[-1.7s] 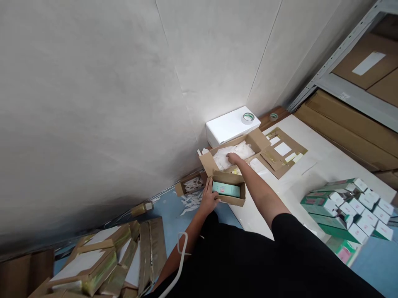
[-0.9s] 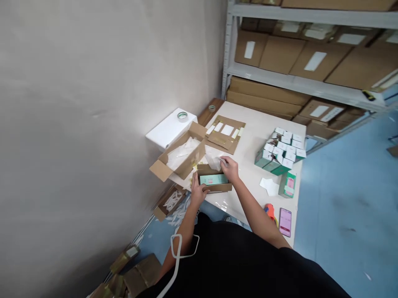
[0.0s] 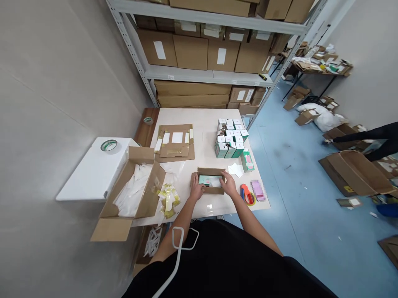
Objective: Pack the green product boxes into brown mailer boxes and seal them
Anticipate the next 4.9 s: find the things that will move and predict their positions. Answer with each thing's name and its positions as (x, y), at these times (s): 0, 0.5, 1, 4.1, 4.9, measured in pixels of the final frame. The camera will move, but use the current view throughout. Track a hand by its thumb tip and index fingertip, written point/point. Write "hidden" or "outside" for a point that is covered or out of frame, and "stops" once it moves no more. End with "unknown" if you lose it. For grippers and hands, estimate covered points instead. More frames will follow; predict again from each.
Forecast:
orange and blue tape dispenser: (248, 195) (248, 195) (248, 195) (225, 177) (217, 181)
left hand: (207, 191)/(205, 187) (197, 184)/(193, 175) (203, 196)/(204, 183) (216, 193)/(211, 180) (215, 174)/(218, 176)
right hand: (221, 179)/(220, 172) (222, 186)/(224, 178) (222, 195)/(225, 185) (220, 183)/(220, 175) (215, 187)/(216, 180)

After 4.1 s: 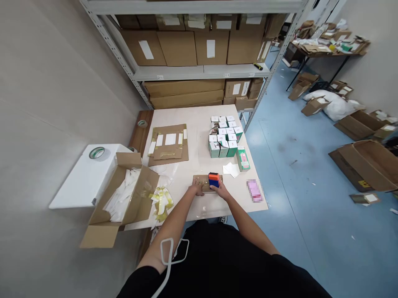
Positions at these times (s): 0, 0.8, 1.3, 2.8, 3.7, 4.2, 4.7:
orange and blue tape dispenser: (214, 180) (205, 184) (204, 184) (210, 188) (210, 185) stops
left hand: (208, 196)/(205, 181) (204, 177)/(208, 179) (203, 180)/(207, 180) (209, 181)/(208, 182) (205, 176)/(206, 178) (195, 176)/(196, 178) (187, 180)/(189, 182)
right hand: (209, 185)/(211, 176) (204, 190)/(207, 182) (204, 192)/(205, 183) (209, 198)/(212, 192) (210, 188)/(213, 185) unknown

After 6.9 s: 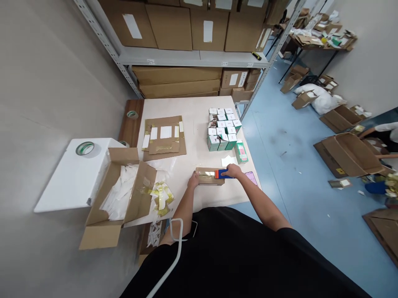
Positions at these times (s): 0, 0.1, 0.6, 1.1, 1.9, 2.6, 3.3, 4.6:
small brown mailer box: (210, 176) (210, 177) (209, 175) (201, 175) (185, 178) (190, 176) (194, 175) hidden
orange and blue tape dispenser: (223, 174) (231, 175) (239, 176) (224, 175) (186, 174) (210, 172) (219, 177) (202, 177)
left hand: (198, 172)/(198, 172) (198, 172)/(198, 172) (197, 172)/(196, 171) (190, 171)/(186, 170) (179, 168)/(183, 169) unknown
right hand: (222, 175)/(228, 173) (229, 175)/(235, 174) (237, 177)/(244, 175) (221, 176)/(228, 177) (184, 174)/(193, 169) (206, 172)/(214, 172) (218, 177)/(225, 179) (199, 178)/(207, 175)

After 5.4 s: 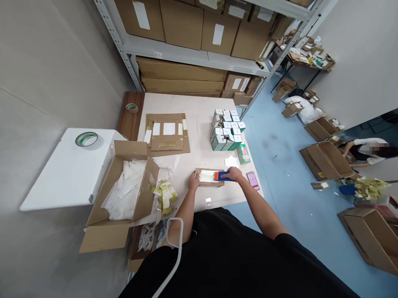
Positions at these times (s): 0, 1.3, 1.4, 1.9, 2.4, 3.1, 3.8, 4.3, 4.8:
small brown mailer box: (210, 177) (207, 177) (205, 177) (192, 176) (187, 176) (200, 174) stops
orange and blue tape dispenser: (223, 176) (237, 180) (234, 180) (206, 175) (194, 172) (223, 172) (224, 181) (231, 179) (231, 180)
left hand: (198, 171)/(196, 171) (195, 171)/(195, 171) (193, 171)/(191, 169) (179, 168)/(177, 167) (183, 168)/(177, 163) (196, 166)/(191, 162) stops
right hand: (220, 177)/(226, 176) (234, 180)/(240, 180) (232, 180)/(238, 182) (206, 175)/(213, 177) (194, 173)/(201, 173) (224, 172)/(232, 173) (223, 179)/(228, 180) (231, 184)/(233, 178) (203, 174)/(210, 167)

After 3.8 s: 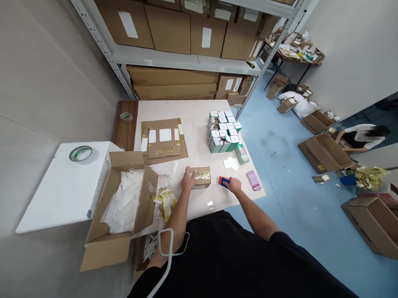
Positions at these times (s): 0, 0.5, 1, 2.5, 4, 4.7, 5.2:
small brown mailer box: (199, 177) (199, 176) (198, 176) (206, 168) stops
left hand: (195, 170)/(189, 166) (194, 169)/(189, 166) (194, 170)/(189, 166) (209, 182)/(209, 172) (210, 181)/(206, 175) (230, 160)/(227, 161) (225, 159)/(224, 161)
right hand: (224, 181)/(229, 181) (232, 185)/(234, 179) (203, 177)/(209, 170) (236, 167)/(238, 165) (237, 162)/(237, 163) (238, 160)/(241, 163) (237, 162)/(236, 158)

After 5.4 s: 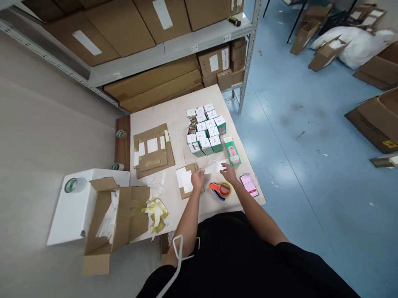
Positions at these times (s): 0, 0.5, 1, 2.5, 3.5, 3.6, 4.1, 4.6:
white shipping label: (213, 168) (199, 174) (175, 175) (184, 167) (184, 168) (187, 170) (196, 182) (192, 185)
white label sheet: hidden (215, 168) (213, 173) (208, 185) (208, 185) (208, 185) (208, 185) hidden
left hand: (203, 170)/(204, 170) (191, 175)/(193, 175) (170, 177)/(169, 184) (188, 178)/(186, 176) (188, 178)/(184, 172) (192, 179)/(180, 171) (194, 180)/(199, 177) (193, 186)/(194, 183)
right hand: (221, 171)/(220, 164) (207, 174)/(207, 174) (209, 170)/(210, 173) (199, 176)/(201, 174) (199, 177)/(200, 175) (199, 177)/(200, 176) (197, 183)/(200, 181) (191, 187)/(195, 185)

